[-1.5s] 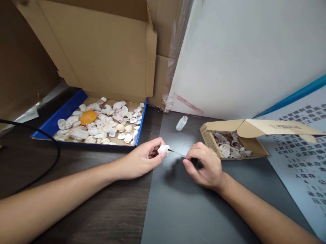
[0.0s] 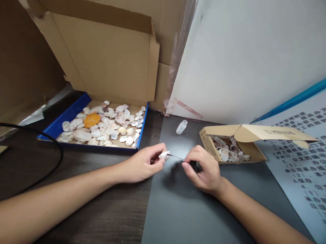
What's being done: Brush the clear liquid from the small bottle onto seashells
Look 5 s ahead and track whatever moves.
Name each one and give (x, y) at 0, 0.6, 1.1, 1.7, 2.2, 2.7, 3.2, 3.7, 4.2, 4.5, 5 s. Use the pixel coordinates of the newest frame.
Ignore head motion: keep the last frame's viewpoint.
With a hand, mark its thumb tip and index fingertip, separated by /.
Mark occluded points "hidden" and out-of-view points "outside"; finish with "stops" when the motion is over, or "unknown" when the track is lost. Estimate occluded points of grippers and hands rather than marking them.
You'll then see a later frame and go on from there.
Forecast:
thin brush with black cap handle: (190, 162) (191, 162) (189, 163) (188, 163) (190, 162) (187, 161) (183, 167) (188, 163) (189, 162) (190, 159) (190, 156)
right hand: (184, 161)/(184, 164) (184, 159)/(185, 165) (184, 162)/(185, 167) (181, 159)/(183, 164) (181, 161)/(183, 166) (181, 161)/(182, 166) (177, 164)/(179, 166) (180, 163)/(181, 167) (181, 161)/(182, 166) stops

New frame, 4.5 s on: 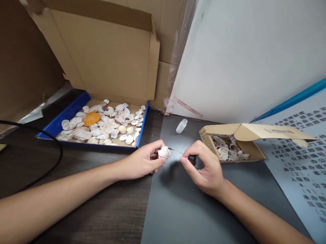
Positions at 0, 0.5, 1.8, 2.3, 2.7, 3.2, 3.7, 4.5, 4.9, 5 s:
small white seashell: (164, 152) (165, 151) (166, 149) (166, 150) (167, 148) stops
thin brush with black cap handle: (190, 158) (190, 155) (192, 156) (191, 155) (187, 163) (190, 158) (189, 157) (183, 158) stops
left hand: (171, 161)/(163, 158) (171, 157)/(164, 156) (170, 156)/(158, 154) (171, 157)/(159, 155) (171, 154)/(161, 153) (169, 153)/(159, 152) (169, 151)/(159, 150) (169, 154)/(166, 155) (166, 153)/(163, 153) (167, 153)/(161, 152)
right hand: (181, 160)/(182, 164) (181, 158)/(182, 159) (183, 157)/(183, 161) (182, 158)/(181, 159) (181, 160)/(179, 161) (181, 159)/(180, 160) (180, 158)/(178, 160) stops

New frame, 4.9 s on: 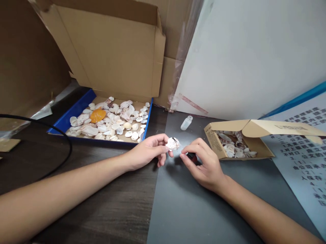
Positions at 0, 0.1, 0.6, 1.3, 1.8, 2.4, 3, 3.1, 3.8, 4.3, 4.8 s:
thin brush with black cap handle: (190, 155) (190, 156) (190, 161) (193, 162) (193, 157) (189, 163) (193, 159) (189, 164) (190, 158) (186, 161) (186, 164)
right hand: (183, 155)/(182, 155) (184, 156)/(183, 156) (187, 158)/(185, 160) (187, 160)/(185, 162) (187, 155)/(185, 158) (186, 161)/(184, 164) (189, 159)/(187, 160) (187, 163)/(183, 163) (184, 163)/(182, 159) (181, 167)/(179, 161) (182, 165)/(181, 163)

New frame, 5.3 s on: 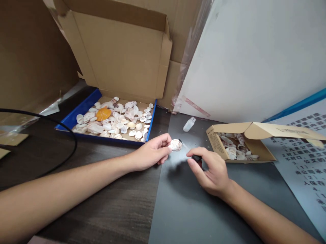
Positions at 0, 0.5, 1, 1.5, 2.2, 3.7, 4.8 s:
thin brush with black cap handle: (194, 157) (195, 155) (188, 164) (186, 165) (193, 163) (193, 160) (184, 168)
left hand: (175, 149)/(169, 149) (177, 148)/(170, 151) (177, 148)/(171, 151) (175, 147)/(171, 150) (175, 154)/(172, 155) (177, 149)/(171, 153) (171, 144)/(165, 145)
right hand: (187, 161)/(185, 162) (190, 159)/(188, 161) (185, 164)/(183, 167) (185, 162)/(182, 164) (186, 164)/(184, 166) (189, 161)/(187, 165) (178, 171)/(180, 173)

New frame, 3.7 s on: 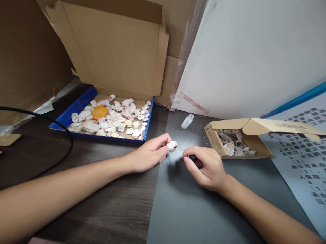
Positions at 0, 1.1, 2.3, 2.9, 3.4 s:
thin brush with black cap handle: (191, 157) (183, 165) (180, 169) (181, 167) (187, 165)
left hand: (176, 146)/(170, 150) (169, 142)/(164, 143) (171, 141)/(166, 145) stops
right hand: (187, 158)/(185, 163) (176, 168)/(179, 170) (174, 174)/(175, 174) (176, 170)/(177, 171) (183, 167)/(182, 170)

